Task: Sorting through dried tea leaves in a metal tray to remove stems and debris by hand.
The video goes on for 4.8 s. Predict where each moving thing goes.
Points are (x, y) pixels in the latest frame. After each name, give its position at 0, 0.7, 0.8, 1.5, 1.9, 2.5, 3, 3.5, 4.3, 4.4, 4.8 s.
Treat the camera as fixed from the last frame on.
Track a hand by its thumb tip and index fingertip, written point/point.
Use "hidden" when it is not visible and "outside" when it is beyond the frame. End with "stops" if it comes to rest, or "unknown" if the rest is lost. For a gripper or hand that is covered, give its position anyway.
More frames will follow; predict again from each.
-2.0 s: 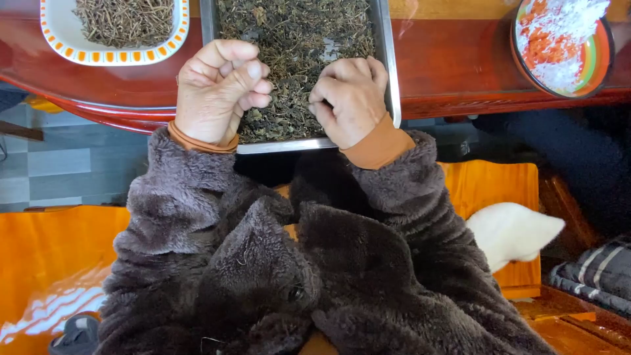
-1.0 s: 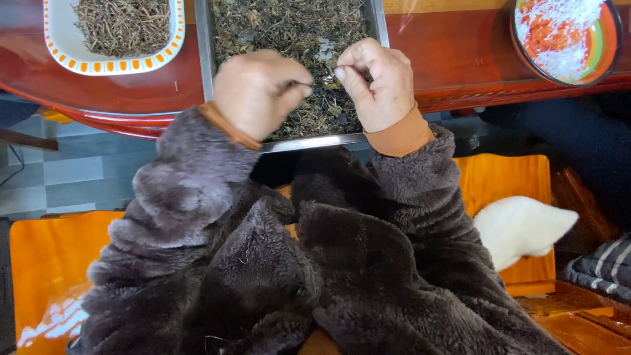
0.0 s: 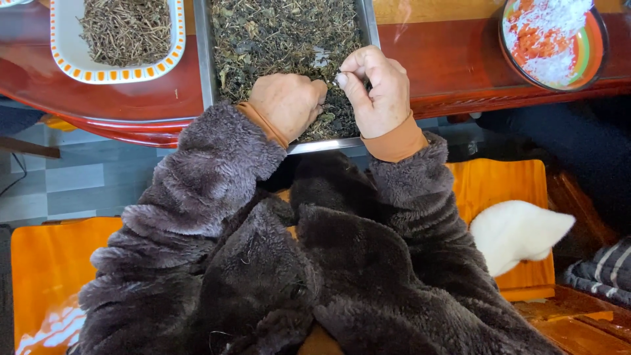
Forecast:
thin dried tea stem with leaf: (333, 80) (315, 81) (310, 83) (305, 94) (305, 91) (303, 92) (301, 96) (304, 90) (313, 90) stops
left hand: (322, 102)/(312, 100) (304, 88)/(301, 91) (301, 88)/(298, 91) (297, 98)/(301, 95) (296, 98)/(292, 98) (291, 91)/(298, 95) (294, 98)/(297, 101) (301, 94)/(303, 97) (314, 92)/(317, 98) stops
right hand: (341, 72)/(345, 74) (327, 75)/(328, 71) (321, 79)/(320, 69) (308, 88)/(305, 87) (317, 86)/(314, 88) (315, 88)/(313, 92) (305, 92)/(302, 94) (311, 87)/(308, 82) (329, 77)/(324, 77) (331, 76)/(327, 78) (332, 78)/(328, 80)

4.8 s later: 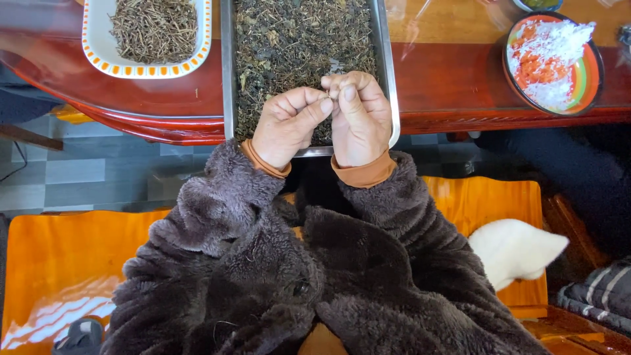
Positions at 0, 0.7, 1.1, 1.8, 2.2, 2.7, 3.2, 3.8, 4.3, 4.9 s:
left hand: (330, 99)/(333, 105) (315, 90)/(316, 95) outside/(130, 19) (280, 86)/(268, 70) (273, 84)/(271, 90) (270, 79)/(273, 81) (288, 107)/(292, 97) (291, 106)/(290, 96) (285, 105)/(289, 102) (159, 24)/(151, 3)
right hand: (349, 85)/(345, 87) (339, 90)/(334, 88) (351, 80)/(338, 75) (338, 85)/(332, 85) (333, 89)/(327, 90) (323, 94)/(318, 95) (284, 113)/(288, 108) (289, 93)/(294, 103) (286, 98)/(292, 106) (364, 93)/(366, 91)

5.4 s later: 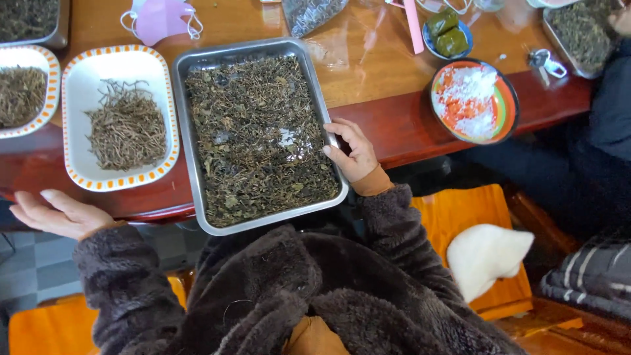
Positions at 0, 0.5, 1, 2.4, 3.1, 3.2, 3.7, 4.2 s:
left hand: (50, 194)/(21, 196) (52, 195)/(40, 193) (57, 194)/(30, 196) (233, 166)/(236, 149) (181, 186)/(170, 187) (184, 188)/(172, 188) (181, 187)/(168, 196) (148, 161)/(144, 169)
right hand: (326, 148)/(325, 126) (322, 147)/(315, 126) (323, 146)/(317, 125) (261, 122)/(258, 125) (274, 133)/(274, 133) (282, 139)/(280, 139) (290, 144)/(290, 146) (296, 144)/(295, 149)

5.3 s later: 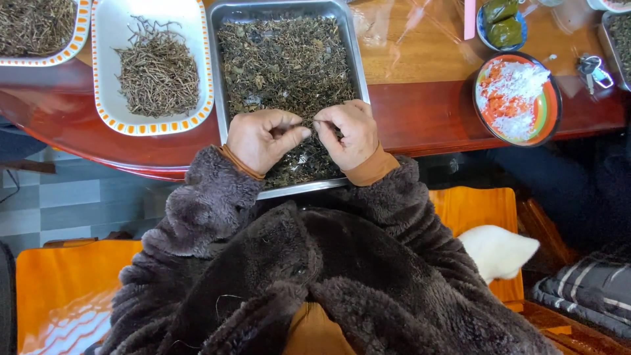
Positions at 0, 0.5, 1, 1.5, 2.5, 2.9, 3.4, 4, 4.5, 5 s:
short brown tea stem: hidden hidden hidden hidden hidden (305, 109) (292, 126) (291, 135) (292, 129) hidden
left hand: (308, 129)/(303, 122) (291, 135)/(293, 126) (274, 108)/(268, 117) (256, 106)/(262, 104) (272, 117)/(269, 100) (283, 121)/(281, 111) (290, 128)/(290, 126) (288, 139)/(283, 138) (295, 135)/(294, 129) (283, 126)/(287, 121)
right hand: (316, 121)/(316, 121) (322, 123)/(321, 125) (336, 112)/(335, 106) (321, 117)/(320, 117) (305, 104)/(307, 99) (306, 102)/(310, 114) (296, 121)/(299, 128) (294, 128)/(301, 136) (297, 124)/(297, 135) (308, 113)/(307, 124)

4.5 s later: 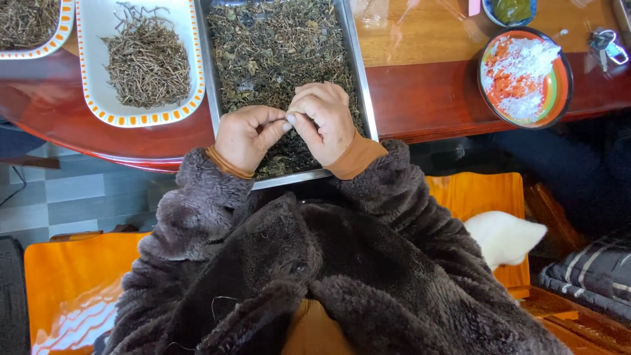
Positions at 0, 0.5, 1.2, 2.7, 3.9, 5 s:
left hand: (291, 124)/(289, 118) (278, 115)/(282, 110) (273, 108)/(279, 112) (291, 124)/(288, 107) (165, 83)/(158, 62) (280, 128)/(282, 118)
right hand: (291, 113)/(292, 124) (302, 101)/(303, 112) (300, 103)/(298, 110) (304, 104)/(308, 116) (314, 122)/(314, 125) (302, 131)/(304, 117)

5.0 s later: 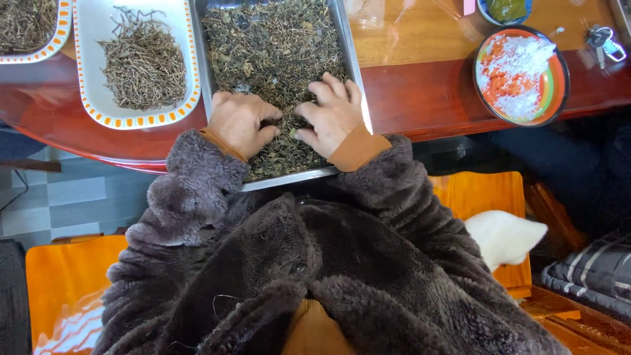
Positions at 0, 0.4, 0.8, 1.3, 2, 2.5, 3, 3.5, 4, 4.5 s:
left hand: (276, 128)/(278, 118) (276, 115)/(279, 108) (289, 113)/(287, 103) (281, 132)/(275, 122) (261, 105)/(257, 112) (261, 106)/(259, 106) (264, 110)/(256, 92) (282, 117)/(280, 105) (205, 81)/(203, 83) (180, 83)/(169, 68)
right hand: (298, 131)/(300, 117) (298, 110)/(302, 110) (292, 113)/(291, 112) (308, 110)/(305, 105) (290, 107)/(289, 103) (293, 105)/(295, 107) (292, 113)/(293, 111) (292, 107)/(288, 113) (283, 126)/(287, 121) (292, 116)/(298, 122)

